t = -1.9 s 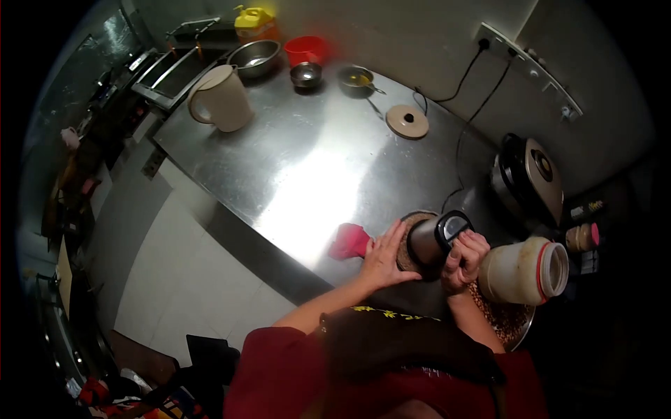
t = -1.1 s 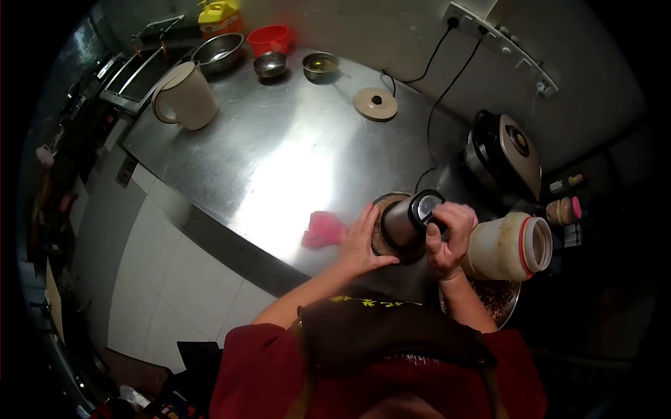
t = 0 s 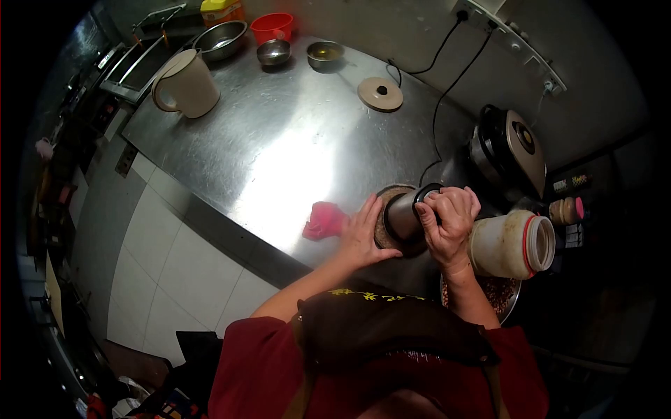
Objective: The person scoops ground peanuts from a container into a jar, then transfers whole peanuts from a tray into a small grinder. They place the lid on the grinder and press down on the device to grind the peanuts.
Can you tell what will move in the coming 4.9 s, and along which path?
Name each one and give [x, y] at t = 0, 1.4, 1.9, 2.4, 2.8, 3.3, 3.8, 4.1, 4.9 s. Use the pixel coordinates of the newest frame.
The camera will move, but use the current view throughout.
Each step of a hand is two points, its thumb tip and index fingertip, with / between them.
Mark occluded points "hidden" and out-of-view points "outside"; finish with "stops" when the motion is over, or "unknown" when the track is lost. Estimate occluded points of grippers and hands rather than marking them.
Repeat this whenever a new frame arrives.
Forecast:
right hand: [416, 204]/[429, 207] [437, 220]/[436, 220] stops

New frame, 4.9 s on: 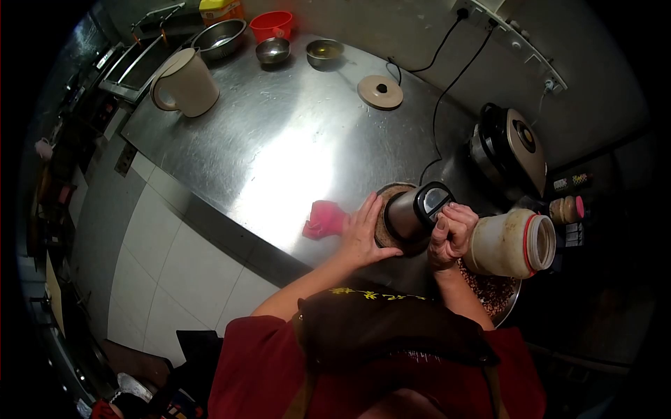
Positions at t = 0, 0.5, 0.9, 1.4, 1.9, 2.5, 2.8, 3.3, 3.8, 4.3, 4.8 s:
right hand: [438, 218]/[440, 219] [438, 218]/[441, 219] [438, 215]/[442, 218] [422, 209]/[434, 209] [418, 200]/[429, 201] [418, 201]/[429, 203] [419, 203]/[429, 205] [417, 202]/[429, 208] [418, 199]/[430, 208] [437, 225]/[438, 219] [438, 218]/[440, 223]

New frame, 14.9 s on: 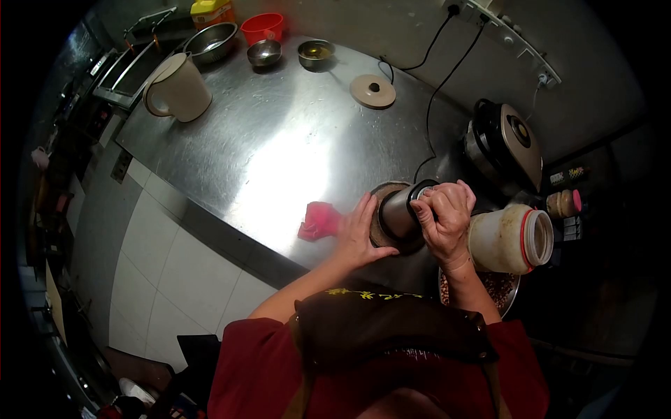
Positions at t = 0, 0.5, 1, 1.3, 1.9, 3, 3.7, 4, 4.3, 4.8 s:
right hand: [411, 202]/[426, 206] [413, 200]/[425, 205] [411, 200]/[426, 206] [411, 200]/[426, 206] [411, 199]/[425, 207] [434, 218]/[435, 216] stops

